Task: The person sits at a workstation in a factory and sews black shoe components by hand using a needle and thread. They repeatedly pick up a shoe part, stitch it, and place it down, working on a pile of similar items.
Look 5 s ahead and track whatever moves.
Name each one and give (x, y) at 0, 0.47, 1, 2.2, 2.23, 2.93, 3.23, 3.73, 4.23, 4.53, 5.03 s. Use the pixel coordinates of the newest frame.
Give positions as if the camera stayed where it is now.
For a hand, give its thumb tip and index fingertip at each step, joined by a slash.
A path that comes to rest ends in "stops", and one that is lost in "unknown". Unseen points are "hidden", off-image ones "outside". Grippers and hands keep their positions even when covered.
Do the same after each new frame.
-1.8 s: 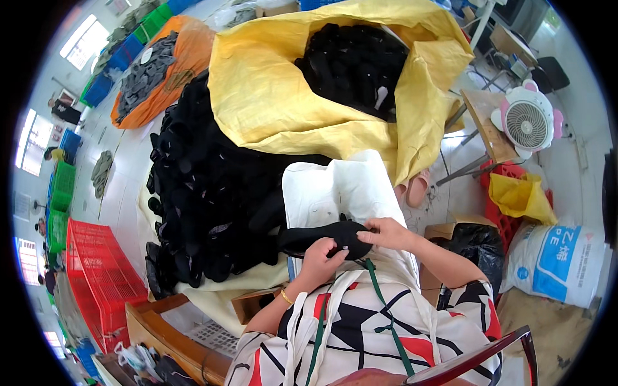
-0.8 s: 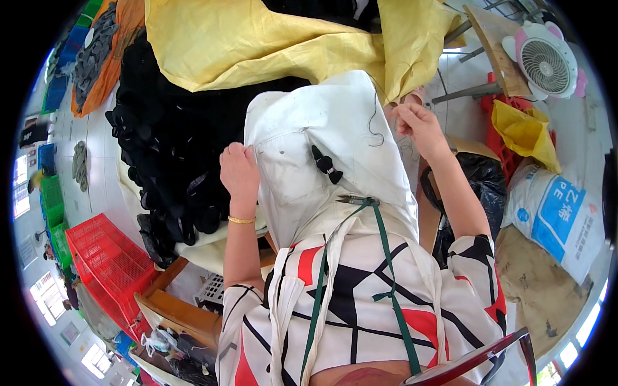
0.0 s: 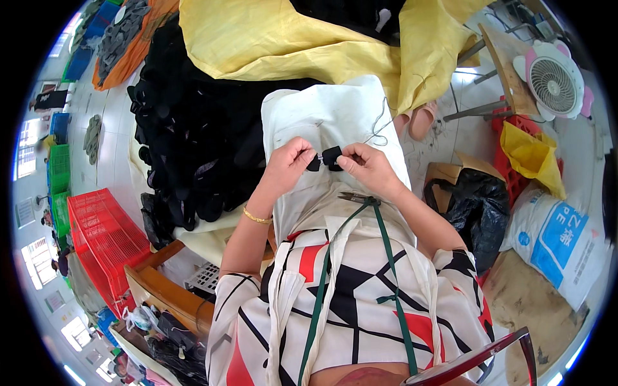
small black bow: (323, 159) (326, 174) (334, 166) (327, 180) (326, 179) (310, 193) (314, 205) (317, 213) (322, 222) (323, 225) (329, 228)
needle with black thread: (374, 135) (373, 137) (373, 140) (359, 155) (360, 153) (360, 159) (361, 162) (363, 165) (358, 172) (358, 174) (354, 176)
left hand: (313, 153)/(309, 157) (322, 180)/(321, 175) (312, 177)/(316, 186) (327, 189)/(330, 183) (326, 188)/(330, 182) (304, 199)/(304, 189) (298, 202)/(306, 198) (295, 207)/(310, 205) (300, 213)/(315, 212) (307, 217)/(316, 216) (316, 225)/(320, 221)
right hand: (341, 159)/(342, 160) (334, 176)/(336, 169) (342, 172)/(345, 162) (335, 181)/(340, 181) (336, 180)/(340, 181) (345, 172)/(341, 163) (336, 199)/(329, 196) (338, 206)/(329, 204) (337, 214)/(328, 214) (337, 215)/(328, 216) (340, 219)/(332, 219)

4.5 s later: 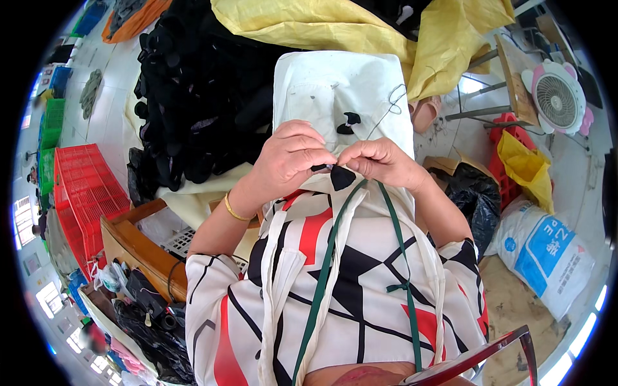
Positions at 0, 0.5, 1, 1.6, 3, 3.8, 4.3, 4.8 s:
small black bow: (334, 173) (339, 176) (339, 178) (336, 169) (326, 131) (358, 107) (391, 88) (377, 81)
needle with black thread: (377, 125) (373, 127) (372, 128) (380, 122) (431, 135) (373, 112) (380, 116) (377, 116)
left hand: (318, 161)/(330, 158) (327, 170)/(335, 163) (329, 175)/(335, 166) (331, 173)/(335, 160) (317, 136)/(319, 131) (302, 102)/(305, 98) (264, 83)/(261, 80) (257, 72)/(248, 83)
right hand: (349, 164)/(339, 165) (352, 169)/(343, 168) (351, 169)/(344, 172) (342, 164)/(337, 153) (550, 158)/(544, 171) (372, 104)/(369, 104) (399, 83)/(395, 85) (389, 83)/(383, 84)

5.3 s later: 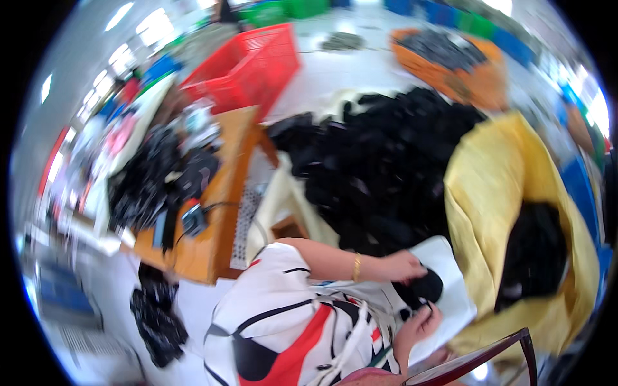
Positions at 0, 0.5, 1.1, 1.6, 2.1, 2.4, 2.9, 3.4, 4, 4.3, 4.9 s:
black cloth shoe: (419, 287) (403, 285) (393, 285) (403, 284) (401, 287) (403, 286) (404, 287) (404, 287) (403, 287) (402, 286) (396, 286)
small black bow: (445, 298) (432, 274) (425, 277) (427, 313) (427, 313) (427, 313) (427, 313) (427, 313) (427, 313) (427, 313) hidden
needle with black thread: hidden hidden hidden (411, 308) (437, 340) (436, 340) (436, 319) (435, 319) (435, 320) (435, 318) hidden
left hand: (427, 272)/(416, 279) (410, 286)/(402, 287) (413, 292)/(410, 292) (408, 289)/(405, 289) (409, 284)/(407, 281) (412, 285)/(409, 282) (410, 286)/(410, 285) (409, 286)/(410, 284) (409, 291)/(409, 289) (409, 286)/(409, 284) (405, 292)/(405, 291)
right hand: (426, 309)/(427, 304) (437, 289)/(436, 286) (431, 290)/(424, 291) (396, 301)/(398, 299) (464, 375)/(463, 372) (453, 371)/(456, 369) (410, 304)/(408, 301) unknown

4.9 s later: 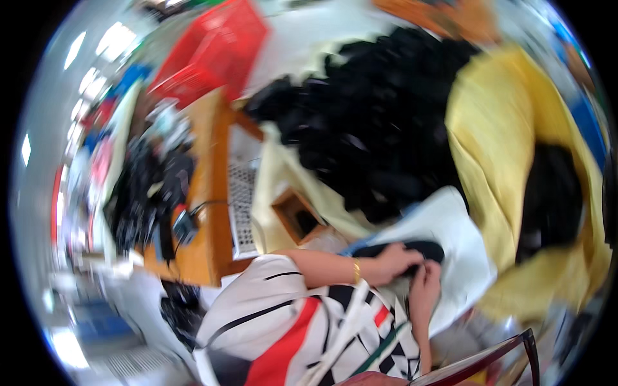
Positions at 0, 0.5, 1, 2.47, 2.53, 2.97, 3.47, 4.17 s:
black cloth shoe: (406, 254) (397, 251) (401, 252) (440, 268) stops
left hand: (416, 260)/(416, 257) (422, 257)/(420, 256) (420, 268)/(418, 259) (420, 287)/(435, 278) (421, 287)/(436, 277) (425, 295)/(430, 282) (417, 281)/(418, 274) (423, 273)/(417, 280)
right hand: (422, 266)/(423, 264) (430, 253)/(433, 249) (439, 245)/(440, 249) (486, 277)/(482, 275) (486, 276)/(481, 275) (510, 308)/(508, 304) (497, 369)/(499, 367) (427, 293)/(428, 288)

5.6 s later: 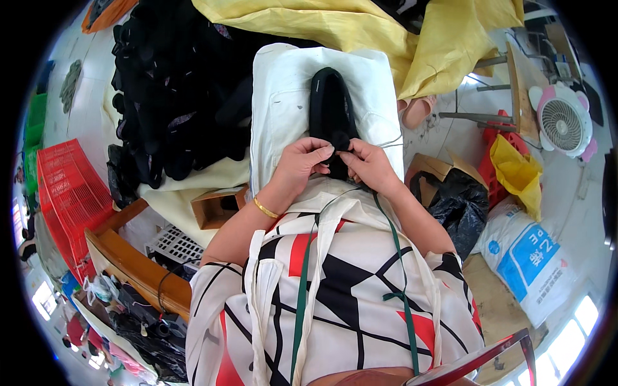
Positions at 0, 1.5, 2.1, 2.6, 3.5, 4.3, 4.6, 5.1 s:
small black bow: (335, 148) (325, 151) (312, 159) (324, 169) (327, 168) stops
left hand: (329, 147)/(329, 146) (326, 155)/(327, 152) (322, 156)/(319, 153) (321, 171)/(321, 165) stops
right hand: (343, 155)/(342, 157) (325, 137)/(331, 139) (326, 153)/(330, 148) (452, 125)/(444, 132) (403, 126)/(400, 121) (342, 163)/(337, 159) (337, 159)/(333, 157) (322, 154)/(327, 146)

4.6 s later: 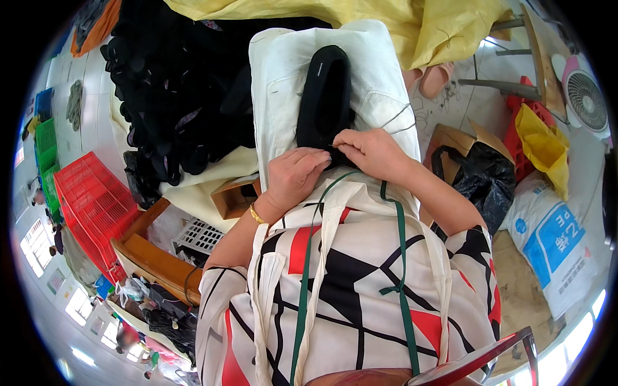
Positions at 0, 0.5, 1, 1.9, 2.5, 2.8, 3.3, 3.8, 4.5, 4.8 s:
needle with black thread: (391, 121) (386, 121) (389, 116) (377, 107) (377, 110) (377, 110) (376, 110) (374, 104) (356, 107) (343, 109)
right hand: (343, 147)/(339, 144) (326, 142)/(331, 133) (318, 123)/(321, 132) (348, 144)/(342, 139) (347, 155)/(341, 150) (343, 155)/(341, 151) (334, 154)/(340, 148) (333, 139)/(335, 138) (313, 125)/(313, 122) (343, 85)/(343, 103)

